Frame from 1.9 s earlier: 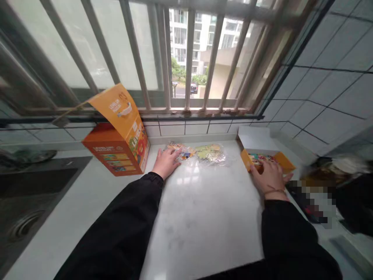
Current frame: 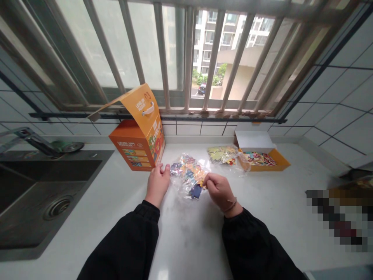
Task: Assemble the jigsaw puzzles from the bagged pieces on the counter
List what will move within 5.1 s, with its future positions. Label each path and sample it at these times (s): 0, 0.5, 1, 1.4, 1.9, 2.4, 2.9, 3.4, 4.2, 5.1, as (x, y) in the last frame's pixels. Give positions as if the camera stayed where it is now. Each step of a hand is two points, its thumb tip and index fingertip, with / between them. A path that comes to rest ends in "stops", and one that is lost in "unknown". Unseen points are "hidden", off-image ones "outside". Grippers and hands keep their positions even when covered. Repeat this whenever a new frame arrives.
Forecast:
clear plastic puzzle bag: (188, 177) (190, 181) (195, 154) (215, 145) (204, 147) (194, 152) stops
reddish-brown puzzle piece: hidden hidden (207, 193) (207, 193) (207, 193) (207, 193) (214, 195) (224, 188) (229, 188) (229, 188)
dark blue puzzle piece: (196, 191) (192, 205) (193, 223) (193, 223) (193, 223) (193, 223) (193, 223) (189, 205) hidden (182, 199)
left hand: (169, 166)/(166, 167) (177, 161)/(177, 163) unknown
right hand: (207, 182)/(200, 184) (200, 162)/(200, 165) (215, 145)/(215, 148) (234, 138)/(233, 143) (216, 140)/(216, 147) (200, 161)/(201, 159) (209, 200)/(211, 186) (219, 191)/(223, 180) (204, 228)/(209, 204) (226, 204)/(223, 201)

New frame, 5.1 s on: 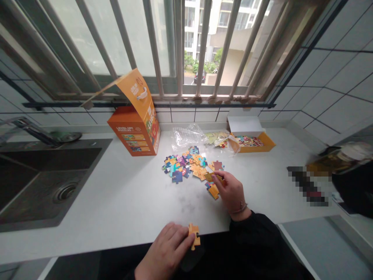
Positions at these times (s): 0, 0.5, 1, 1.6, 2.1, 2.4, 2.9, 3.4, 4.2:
reddish-brown puzzle piece: (218, 166) (218, 166) (218, 166) (218, 166) (218, 166) (218, 166) (218, 166) (218, 164) (235, 166)
left hand: (186, 247)/(198, 239) (173, 199)/(175, 191) (177, 207)/(180, 199) (190, 216)/(198, 205) (184, 203)/(186, 194) (191, 209)/(195, 200) (198, 175)/(200, 172) (202, 184)/(199, 188) (194, 168)/(194, 171)
right hand: (214, 176)/(212, 175) (196, 210)/(193, 208) (230, 188)/(234, 185) (220, 190)/(221, 190) (210, 186)/(211, 183) (200, 178)/(202, 173) (223, 168)/(221, 168) (224, 170)/(223, 166) (212, 170)/(214, 167)

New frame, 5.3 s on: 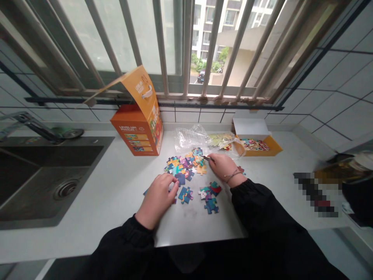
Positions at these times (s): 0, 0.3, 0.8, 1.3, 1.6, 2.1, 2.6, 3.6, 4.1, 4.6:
reddish-brown puzzle piece: (241, 170) (241, 170) (241, 170) (240, 171) (240, 171) (213, 205) (195, 211) stops
dark blue puzzle piece: (180, 179) (180, 179) (180, 179) (180, 179) (180, 179) (180, 179) (180, 179) (167, 179) (162, 179) (160, 179)
blue and maroon puzzle piece: hidden (181, 177) (154, 174) (194, 217) (192, 211) (189, 213) (184, 212) (175, 209) stops
left hand: (177, 182)/(177, 186) (189, 177)/(187, 173) (159, 173)/(155, 173) (191, 213)/(197, 211) (190, 210)/(191, 203) (183, 225)/(189, 221) (182, 218)/(189, 211) (181, 175)/(182, 166) (159, 181)/(157, 173) (156, 169)/(155, 163)
right hand: (209, 160)/(207, 160) (206, 164)/(205, 166) (211, 175)/(213, 175) (229, 166)/(228, 164) (241, 175)/(240, 172) (220, 212)/(216, 208) (202, 218)/(197, 213) (204, 170)/(202, 165) (214, 167)/(213, 168) (180, 174)/(179, 173)

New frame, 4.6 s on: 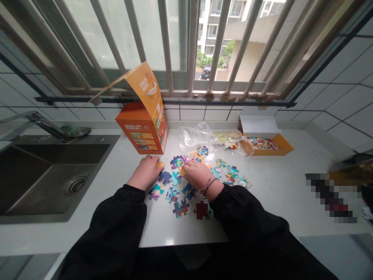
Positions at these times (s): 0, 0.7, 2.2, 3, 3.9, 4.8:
purple and navy puzzle piece: hidden hidden hidden hidden (205, 168) (219, 156)
left hand: (162, 167)/(160, 161) (168, 182)/(167, 172) (161, 162)/(159, 160) (145, 168)/(147, 167) (190, 170)/(195, 164) (182, 154)/(184, 152)
right hand: (185, 173)/(184, 172) (191, 169)/(193, 173) (185, 175)/(186, 172) (177, 174)/(171, 166) (204, 175)/(204, 163) (220, 153)/(221, 154)

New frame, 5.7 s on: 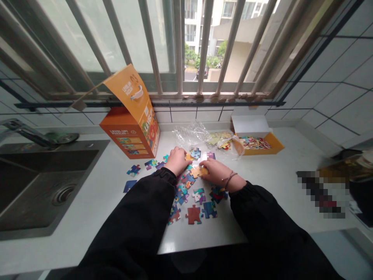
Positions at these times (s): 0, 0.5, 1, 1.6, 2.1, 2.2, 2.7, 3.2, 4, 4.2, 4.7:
yellow-backed puzzle piece: (189, 157) (175, 178) (165, 195) (172, 203) stops
pink-purple puzzle piece: (176, 177) (176, 177) (176, 177) (177, 178) (172, 180) (171, 180) (169, 169) (178, 171) (182, 174) (182, 175) (181, 172)
left hand: (191, 160)/(187, 156) (175, 172)/(175, 173) (168, 189)/(167, 191) (179, 181)/(174, 178) (172, 186)/(171, 179) (171, 186)/(170, 177) (169, 172)/(174, 166) (181, 171)/(178, 164) (184, 173)/(183, 167) (185, 174)/(183, 166) (188, 177)/(183, 173)
right hand: (203, 176)/(199, 166) (213, 167)/(211, 165) (204, 170)/(202, 168) (191, 186)/(192, 183) (173, 158)/(181, 157) (167, 157)/(178, 153) (175, 156)/(178, 152) (189, 180)/(191, 173) (184, 187)/(188, 181) (184, 188)/(190, 183) (189, 180)/(193, 178)

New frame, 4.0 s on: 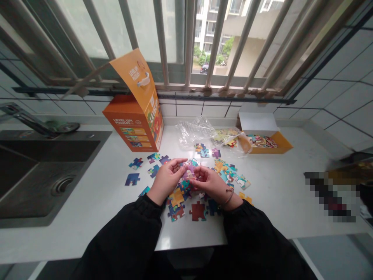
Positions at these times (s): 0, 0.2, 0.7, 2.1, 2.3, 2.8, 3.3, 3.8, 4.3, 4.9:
pink-purple puzzle piece: (186, 169) (187, 169) (186, 166) (184, 162) (183, 162) (183, 163) (181, 163) (172, 158) (159, 155) (142, 152)
purple and navy puzzle piece: (216, 153) (216, 153) (216, 153) (197, 168) (194, 169) (195, 166) (193, 166) (185, 165) (173, 159) (160, 158)
teal puzzle piece: hidden hidden hidden hidden hidden hidden hidden (223, 178) (223, 177) (250, 179)
left hand: (190, 167)/(188, 161) (190, 168)/(188, 160) (193, 171)/(188, 168) (188, 167)/(185, 163) (188, 167)/(184, 163) (188, 168)/(185, 164) (191, 171)/(191, 172) (183, 164)/(183, 166) (170, 158)/(167, 160) (153, 155)/(149, 159)
right hand: (189, 182)/(193, 175) (189, 182)/(194, 178) (194, 175)/(198, 174) (196, 164)/(195, 170) (194, 165)/(194, 173) (191, 171)/(198, 170) (190, 173)/(198, 174) (233, 148)/(225, 155) (220, 181)/(220, 171) (247, 177)/(249, 175)

